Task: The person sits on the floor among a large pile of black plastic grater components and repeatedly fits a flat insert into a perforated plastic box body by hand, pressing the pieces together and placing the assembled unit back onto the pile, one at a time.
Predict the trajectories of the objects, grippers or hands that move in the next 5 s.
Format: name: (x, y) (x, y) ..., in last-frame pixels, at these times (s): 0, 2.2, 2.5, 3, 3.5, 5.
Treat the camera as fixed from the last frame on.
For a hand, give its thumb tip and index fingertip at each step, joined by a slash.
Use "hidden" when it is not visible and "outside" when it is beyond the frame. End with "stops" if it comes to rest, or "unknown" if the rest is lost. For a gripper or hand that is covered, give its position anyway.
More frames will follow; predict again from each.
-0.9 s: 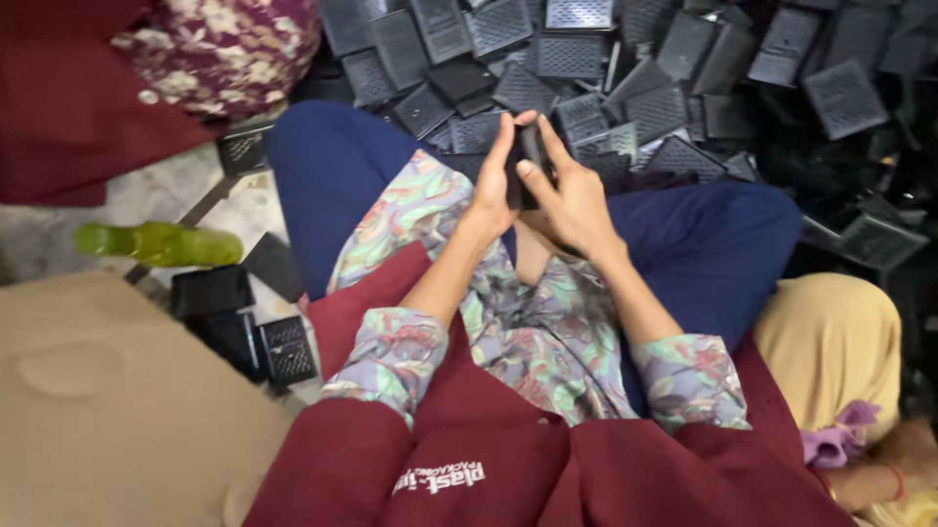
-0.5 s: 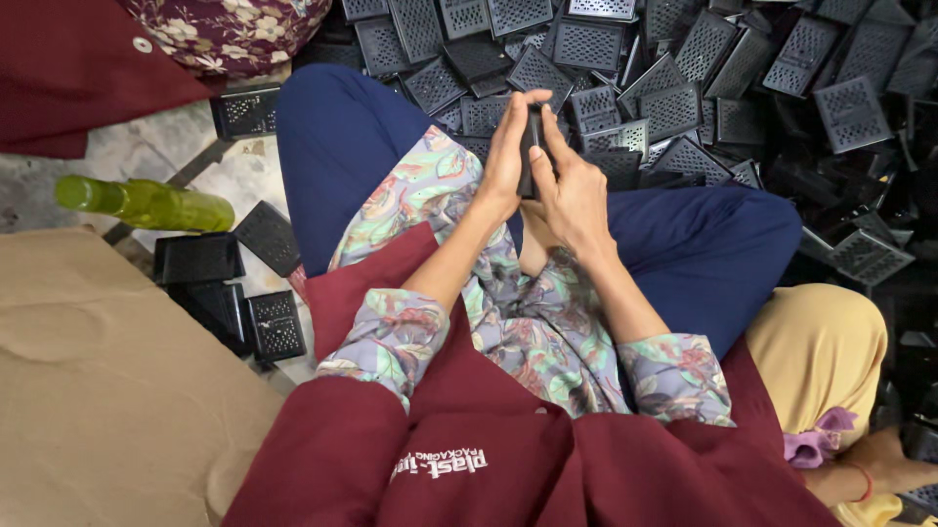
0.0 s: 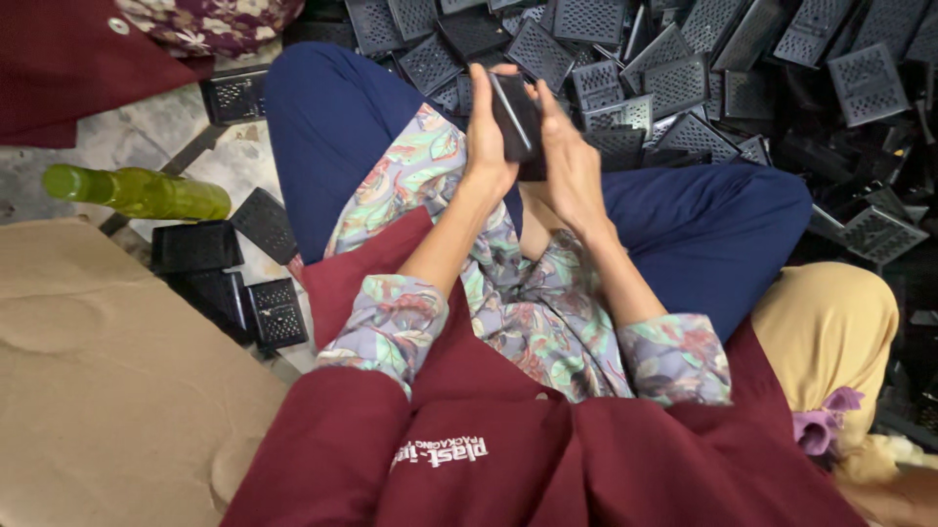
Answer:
black perforated grater half: hidden hidden (533, 101) (540, 101) (539, 121) (525, 131)
black perforated grater half: hidden hidden hidden (682, 110) (606, 109) (538, 127)
left hand: (471, 67)/(513, 68) (521, 104)/(533, 126) (485, 82)/(531, 81) (508, 64)/(543, 46) (512, 67)/(542, 71) (502, 74)/(540, 83)

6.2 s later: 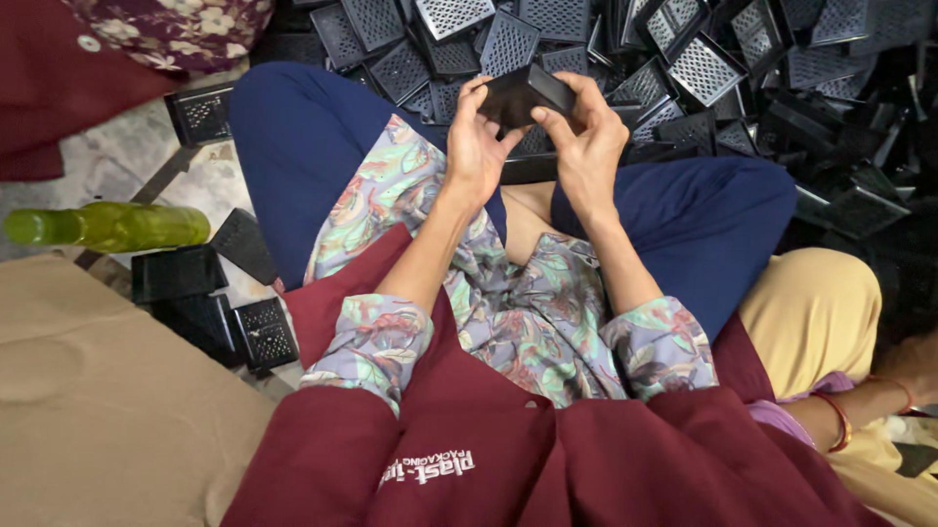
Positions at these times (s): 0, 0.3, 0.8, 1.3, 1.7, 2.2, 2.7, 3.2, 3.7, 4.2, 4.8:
black perforated grater half: (525, 97) (525, 102) (539, 98) (525, 114) (522, 117) (523, 141) (534, 123) (558, 238) (554, 250) stops
black plastic grater tray: hidden hidden hidden hidden hidden hidden hidden (593, 121) (526, 163) (518, 153) (502, 137)
black perforated grater half: hidden hidden hidden hidden hidden hidden hidden hidden hidden (618, 41) (526, 52)
left hand: (477, 89)/(490, 79) (482, 95)/(499, 89) (550, 108)/(525, 58) (512, 82)/(512, 65) (502, 94)/(504, 79) (506, 97)/(519, 86) (504, 101)/(524, 70) (561, 206)/(580, 191) (528, 105)/(530, 90) (509, 97)/(534, 96) (479, 83)/(505, 80)
right hand: (538, 110)/(556, 84) (538, 111)/(557, 83) (553, 104)/(569, 80) (533, 122)/(548, 88) (519, 127)/(540, 109) (534, 115)/(512, 96) (508, 137)/(537, 79) (599, 126)/(605, 86) (542, 137)/(547, 117) (614, 16)/(611, 6) (543, 43)/(556, 31)

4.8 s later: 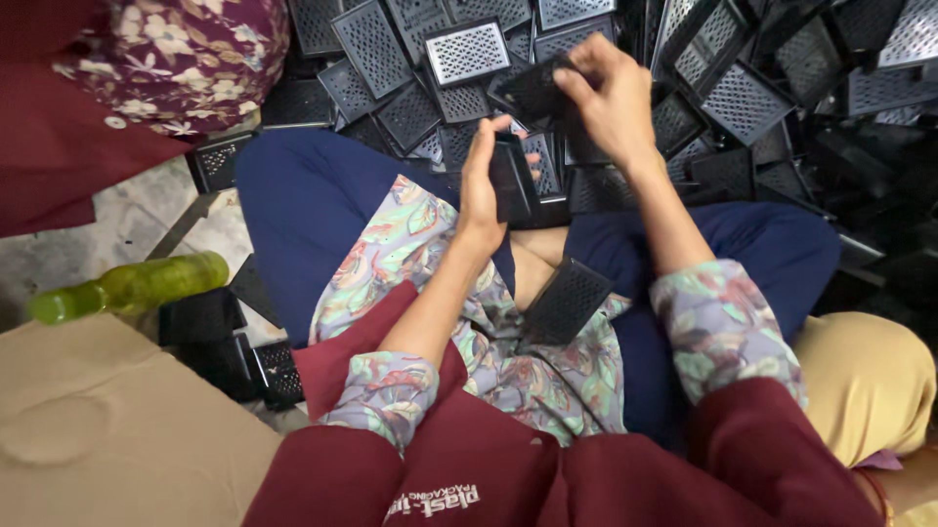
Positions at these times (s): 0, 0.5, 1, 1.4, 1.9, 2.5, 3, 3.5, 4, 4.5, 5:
black perforated grater half: (566, 302) (566, 302) (566, 302) (566, 302) (566, 302) (560, 229) hidden hidden hidden hidden hidden
black plastic grater tray: (511, 179) (536, 183) (508, 170) (487, 165) (576, 149) (574, 202) hidden hidden hidden hidden hidden
black perforated grater half: (536, 91) (566, 144) (524, 169) hidden hidden hidden hidden hidden hidden hidden hidden
black perforated grater half: (584, 126) (584, 126) (584, 126) (584, 126) (584, 126) (584, 126) (584, 126) (594, 113) (498, 153) (507, 167) (503, 173)
left hand: (485, 127)/(515, 118) (521, 132)/(547, 116) (472, 113)/(514, 102) (448, 116)/(481, 119) (539, 155)/(545, 157) (551, 157)/(549, 153) (485, 124)/(511, 131) (502, 125)/(509, 123) (504, 128)/(484, 100) (485, 115)/(509, 99) (498, 116)/(508, 109)
right hand: (554, 81)/(569, 67) (558, 133)/(573, 120) (512, 176)/(522, 147) (499, 175)/(498, 149) (597, 148)/(606, 123) (592, 190)/(590, 169) (260, 420)/(199, 317) (587, 114)/(626, 71) (506, 170)/(520, 131) (586, 90)/(591, 56) (607, 54)/(623, 43)

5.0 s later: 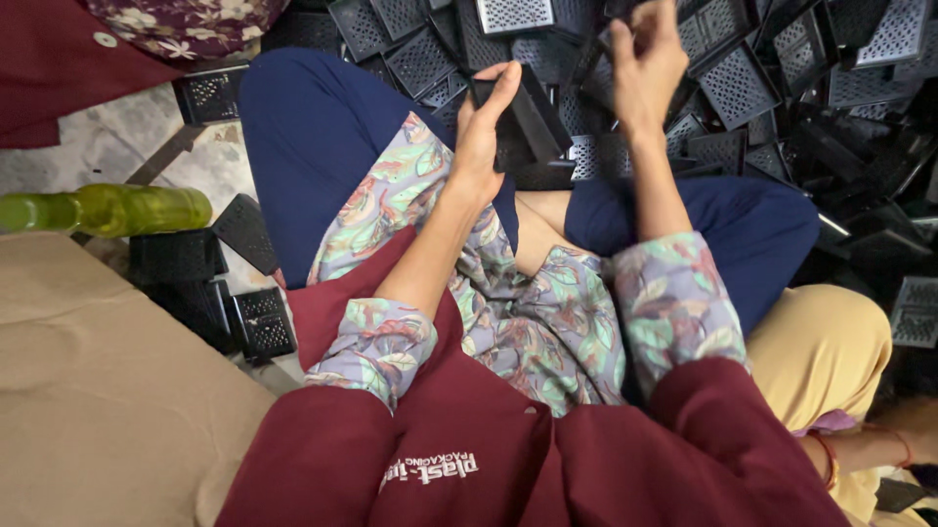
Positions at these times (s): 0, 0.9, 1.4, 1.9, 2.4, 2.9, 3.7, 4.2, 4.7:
black perforated grater half: (510, 129) (505, 121) (501, 120) (537, 111) (346, 85) hidden hidden hidden hidden
black perforated grater half: (607, 70) (521, 114) hidden hidden hidden hidden hidden hidden hidden
black plastic grater tray: hidden hidden hidden hidden hidden (489, 118) (501, 132) (522, 96) (497, 79)
left hand: (510, 70)/(518, 66) (491, 56)/(520, 56) (456, 62)/(487, 63) (485, 58)/(500, 72) (465, 53)/(488, 64) (453, 58)/(491, 59) (485, 55)/(522, 77) (519, 81)/(529, 49) (487, 64)/(484, 17)
right hand: (615, 25)/(630, 15) (520, 134)/(532, 83) (487, 158)/(518, 81) (537, 138)/(552, 95) (458, 128)/(473, 57) (645, 93)/(649, 78) (643, 112)/(636, 101) (584, 94)/(568, 88) (560, 112)/(560, 108)

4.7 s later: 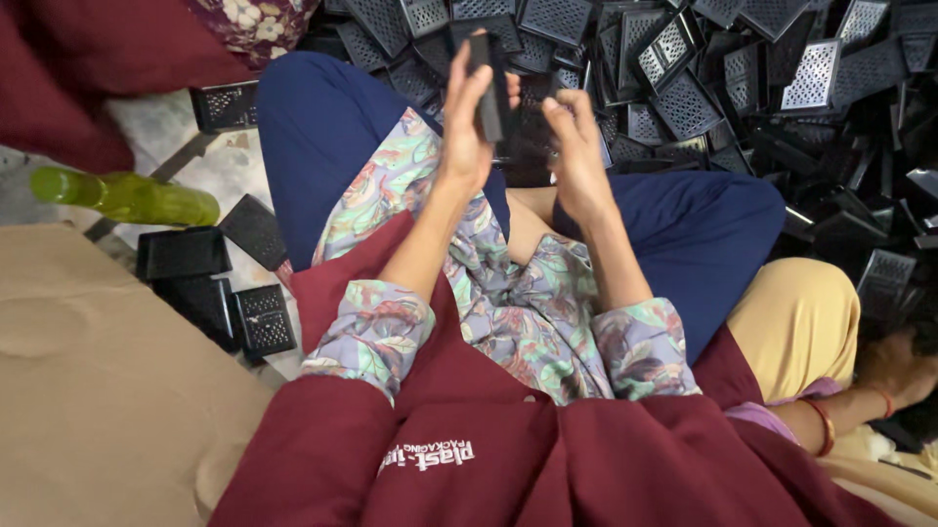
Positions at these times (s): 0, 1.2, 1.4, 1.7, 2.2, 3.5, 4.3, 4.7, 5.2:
black plastic grater tray: (488, 88) (477, 112) (477, 109) (476, 114) (503, 55) hidden hidden hidden hidden
black perforated grater half: (533, 123) (487, 114) hidden hidden hidden hidden hidden hidden hidden
black plastic grater box: hidden hidden hidden hidden hidden hidden (653, 57) (500, 133) (507, 113)
left hand: (479, 72)/(475, 36) (433, 74)/(465, 73) (432, 75)/(468, 75) (432, 80)/(467, 83) (452, 87)/(488, 93) (509, 110)/(500, 108) (514, 108)/(518, 105) (473, 79)/(505, 72) (486, 82)/(511, 63)
right hand: (546, 116)/(545, 113) (487, 157)/(501, 100) (479, 163)/(482, 113) (493, 163)/(493, 113) (514, 85)/(516, 52) (531, 125)/(537, 117) (642, 45)/(700, 12) (500, 120)/(514, 77) (507, 105)/(514, 65)

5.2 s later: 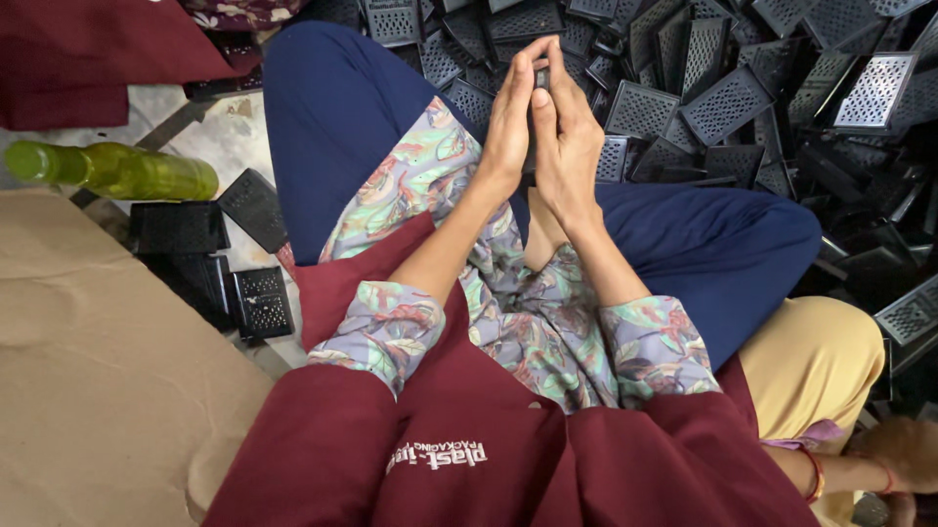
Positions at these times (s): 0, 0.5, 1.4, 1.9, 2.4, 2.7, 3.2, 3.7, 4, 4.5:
black plastic grater tray: hidden hidden (617, 111) (638, 77) (549, 106) (572, 108) (611, 118) hidden hidden hidden
black perforated grater half: hidden hidden hidden hidden hidden hidden (518, 117) (532, 92) (521, 79) (524, 93)
left hand: (518, 65)/(548, 43) (467, 51)/(506, 63) (479, 60)/(500, 64) (505, 61)/(488, 54) (534, 65)/(542, 40) (557, 105)/(548, 55) (507, 63)/(488, 38) (511, 75)/(511, 55) (500, 30)/(533, 34) (484, 19)/outside
right hand: (540, 97)/(553, 50) (533, 149)/(549, 101) (618, 142)/(623, 65) (616, 96)/(673, 36) (537, 131)/(573, 61) (565, 115)/(603, 61) (641, 106)/(661, 91) (583, 162)/(579, 105) (594, 164)/(606, 119) (579, 138)/(593, 91)

